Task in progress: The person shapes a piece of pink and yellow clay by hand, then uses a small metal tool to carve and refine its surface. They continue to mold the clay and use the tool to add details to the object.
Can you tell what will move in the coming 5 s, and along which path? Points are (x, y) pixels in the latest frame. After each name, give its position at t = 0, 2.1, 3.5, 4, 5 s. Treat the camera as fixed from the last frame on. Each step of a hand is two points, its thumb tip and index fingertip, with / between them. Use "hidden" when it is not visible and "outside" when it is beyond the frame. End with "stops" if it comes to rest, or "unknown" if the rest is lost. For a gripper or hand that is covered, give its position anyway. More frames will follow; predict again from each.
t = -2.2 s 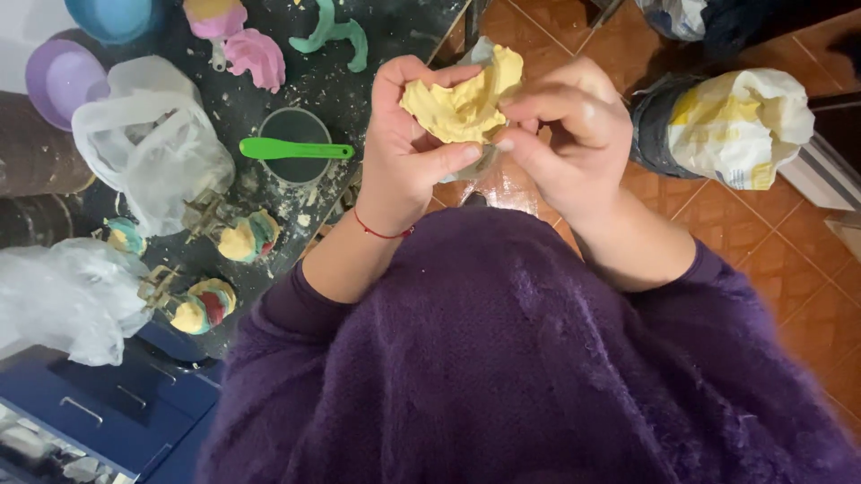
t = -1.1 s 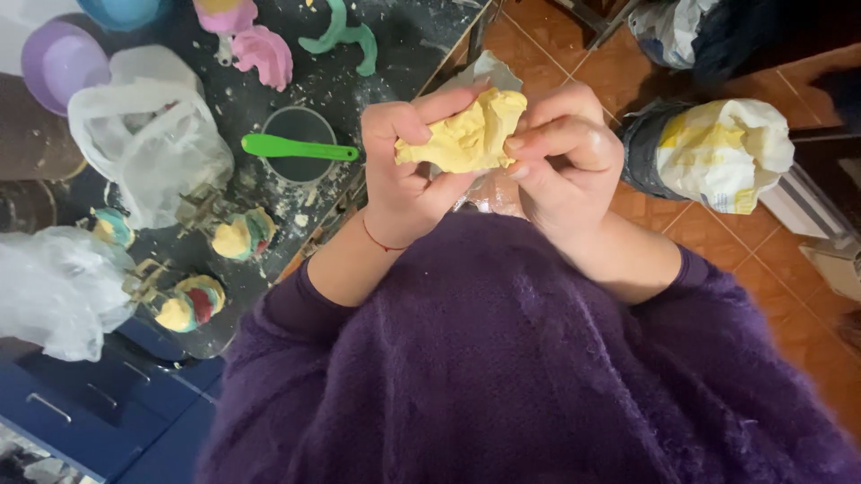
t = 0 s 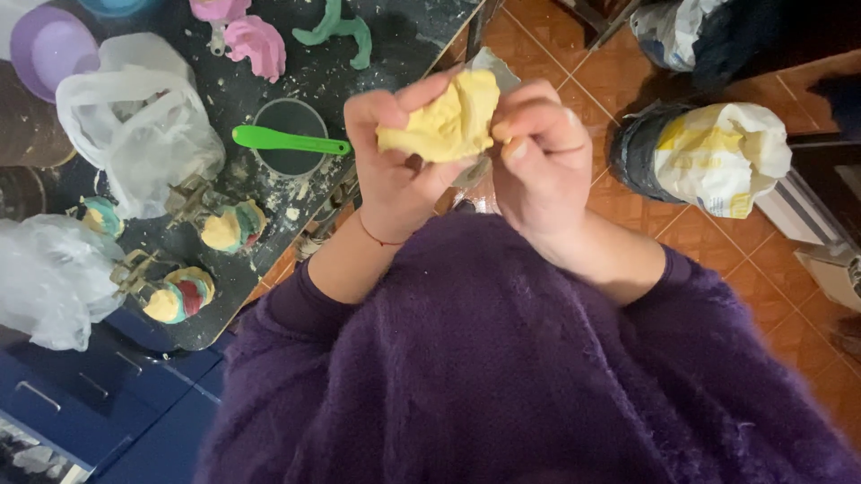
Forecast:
curved yellow clay piece: (447, 124) (371, 101) stops
pink clay piece: (256, 46) (279, 72) (262, 31) (253, 38) (276, 47)
small metal sculpting tool: hidden outside outside outside (371, 50)
left hand: (476, 160)/(396, 119) (282, 47)/(279, 49) (231, 19)/outside (253, 40)/outside (288, 42)/(274, 11)
right hand: (512, 145)/(505, 134) (375, 67)/(388, 59) outside outside (367, 42)/(385, 37)

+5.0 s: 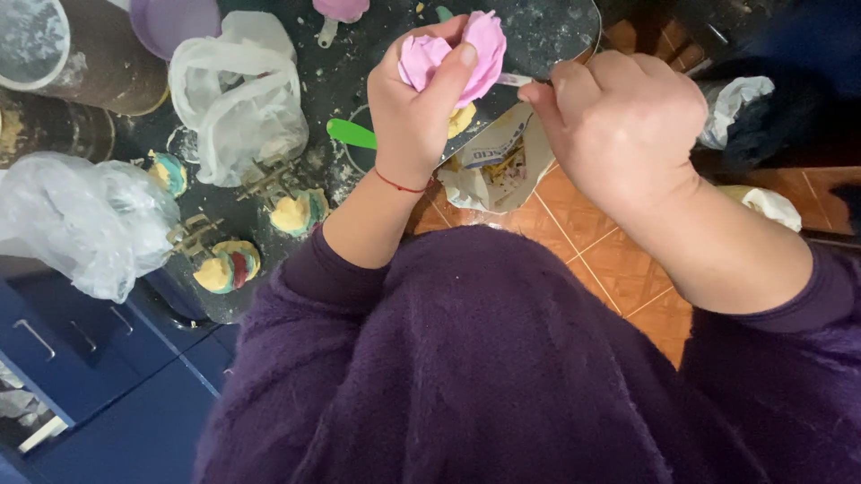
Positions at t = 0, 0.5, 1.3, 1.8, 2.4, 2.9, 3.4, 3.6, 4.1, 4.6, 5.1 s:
pink clay piece: (457, 62) (407, 46) (386, 65) (386, 62) (379, 74) (387, 53) (458, 53) (463, 64) (463, 77) (450, 66) (464, 74)
small metal sculpting tool: (545, 85) (494, 62) (444, 83) (441, 87) (432, 97) (470, 41) (504, 23) (495, 29) (494, 54) (512, 42) (498, 65)
left hand: (465, 60)/(460, 30) (407, 44)/(402, 15) (372, 58)/(387, 50) (372, 53)/(378, 51) (367, 63)/(377, 60) (378, 52)/(379, 30) (448, 76)/(447, 37) (461, 78)/(462, 42) (451, 63)/(469, 49) (433, 52)/(450, 45) (453, 65)/(467, 44)
right hand: (539, 77)/(565, 78) (476, 59)/(500, 58) (439, 88)/(447, 104) (435, 93)/(442, 108) (426, 98)/(436, 122) (446, 63)/(454, 53) (479, 56)/(485, 34) (488, 57)/(496, 34) (484, 62)/(487, 34) (490, 62)/(489, 48) (484, 67)/(489, 43)

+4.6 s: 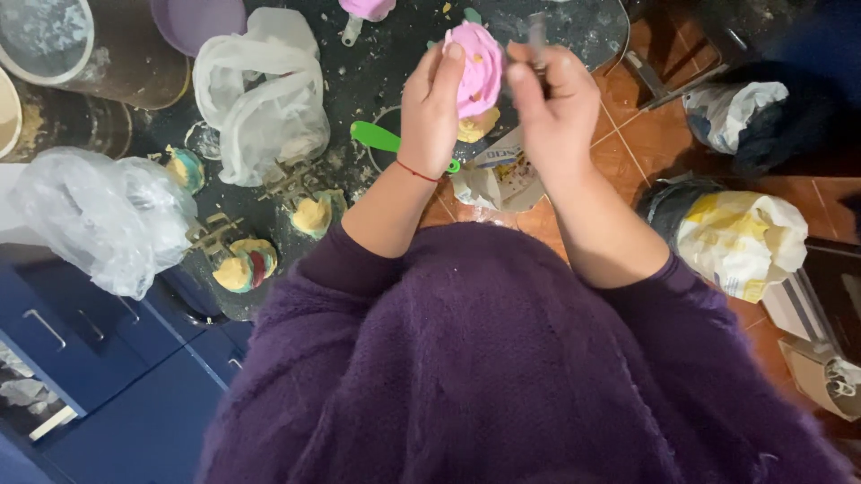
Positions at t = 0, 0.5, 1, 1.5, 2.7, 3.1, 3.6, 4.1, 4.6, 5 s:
pink clay piece: (472, 70) (485, 80) (476, 93) (480, 78) (504, 121) (481, 122) (470, 111) (445, 83) (476, 85) (464, 53)
small metal sculpting tool: (538, 51) (522, 74) (501, 86) (578, 86) (569, 123) (532, 118) (508, 110) (507, 82) (480, 107) (513, 68)
left hand: (456, 56)/(473, 48) (476, 70)/(491, 49) (469, 67)/(494, 65) (460, 54)/(489, 60) (505, 106)/(516, 110) (478, 99)/(492, 113) (462, 89)/(476, 107) (434, 68)/(452, 65) (476, 90)/(498, 50) (456, 55)/(471, 13)
right hand: (513, 70)/(514, 55) (507, 76)/(515, 52) (500, 94)/(494, 68) (544, 90)/(543, 79) (533, 124)/(568, 134) (493, 123)/(537, 139) (482, 118)/(511, 135) (466, 102)/(528, 104) (497, 57)/(472, 51) (508, 80)/(516, 61)

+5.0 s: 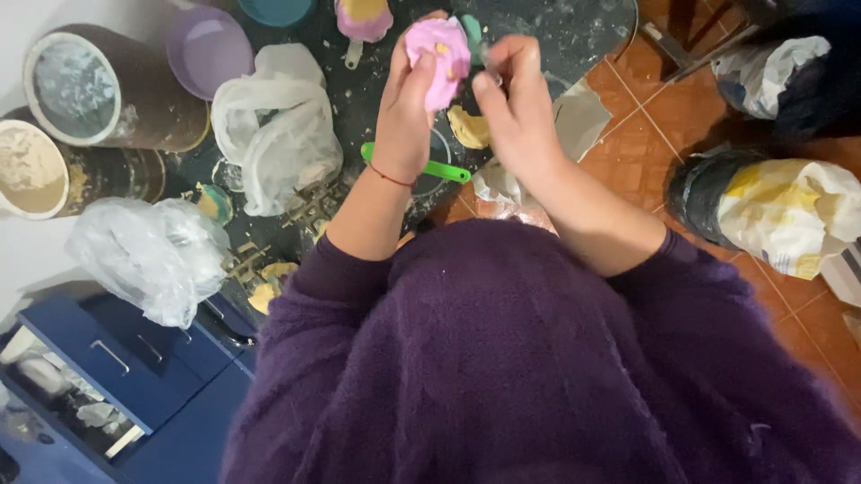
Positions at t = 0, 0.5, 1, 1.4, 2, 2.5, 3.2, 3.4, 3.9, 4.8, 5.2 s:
pink clay piece: (440, 60) (455, 81) (454, 99) (391, 96) (391, 102) (397, 95) (405, 86) (408, 84) (407, 87) (411, 88) (415, 91)
small metal sculpting tool: (490, 67) (477, 78) (491, 88) (495, 102) (478, 97) (484, 79) (465, 110) (467, 107) (470, 104) (451, 106) (452, 109)
left hand: (432, 64)/(440, 21) (440, 74)/(458, 45) (437, 80)/(458, 65) (358, 83)/(387, 66) (361, 93)/(384, 68) (368, 87)/(392, 64) (392, 75)/(402, 50) (394, 74)/(404, 50) (414, 92)/(408, 64) (413, 85)/(410, 66) (415, 84)/(413, 65)
right hand: (486, 80)/(492, 60) (480, 79)/(453, 53) (481, 83)/(473, 68) (489, 115)/(485, 109) (472, 109)/(478, 106) (479, 98)/(476, 82) (485, 116)/(483, 104) (483, 108)/(481, 96) (465, 112)/(482, 105) (455, 111)/(476, 120) (457, 114)/(472, 128)

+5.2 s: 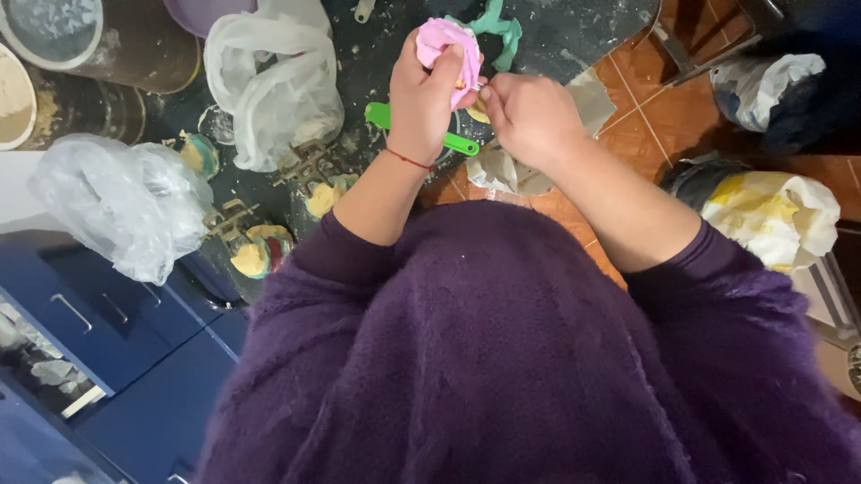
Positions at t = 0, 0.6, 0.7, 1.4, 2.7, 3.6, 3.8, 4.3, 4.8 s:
pink clay piece: (451, 60) (451, 50) (451, 49) (464, 46) (373, 84) (377, 101) (378, 97) (403, 83) (511, 106)
small metal sculpting tool: (486, 86) (484, 83) (486, 84) (507, 68) (608, 105) (500, 97) (503, 95) (514, 91) (614, 101)
left hand: (453, 53)/(452, 31) (449, 38)/(458, 23) (449, 37)/(461, 23) (457, 27)/(474, 16) (324, 68)/(374, 43) (332, 82)/(381, 65) (332, 77)/(383, 60) (361, 57)/(408, 45) (490, 72)/(532, 69)
right hand: (491, 93)/(502, 111) (488, 90)/(490, 110) (489, 91)/(493, 112) (482, 82)/(490, 51) (544, 128)/(566, 103) (495, 112)/(497, 98) (496, 112)/(497, 91) (502, 113)/(505, 84) (618, 128)/(616, 108)

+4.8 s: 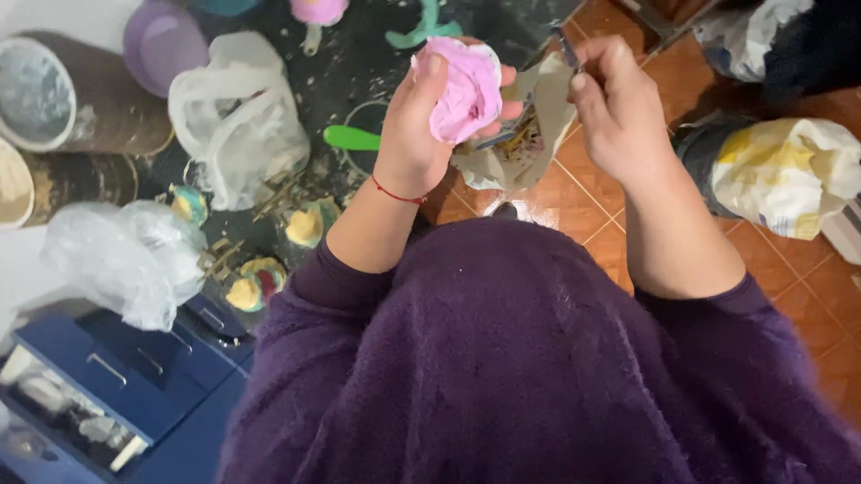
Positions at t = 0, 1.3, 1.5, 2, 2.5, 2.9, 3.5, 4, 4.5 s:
pink clay piece: (461, 89) (572, 143) (574, 145) (579, 142) (543, 115) (561, 113) (576, 110) (583, 100) (570, 117)
small metal sculpting tool: (570, 56) (597, 153) (602, 160) (607, 158) (613, 131) (620, 102) (610, 116) (624, 140) (586, 128)
left hand: (429, 60)/(475, 46) (577, 113)/(584, 124) (583, 123)/(590, 126) (564, 110)/(579, 103) (517, 78)/(565, 87) (564, 70)/(574, 79) (601, 81)/(587, 115) (602, 84)/(587, 116) (571, 84)/(582, 95)
right hand: (581, 84)/(574, 64) (604, 156)/(609, 171) (592, 164)/(605, 182) (578, 153)/(598, 160) (554, 147)/(571, 136) (626, 111)/(631, 97) (606, 129)/(624, 130) (560, 141)/(589, 145) (581, 123)/(581, 153)

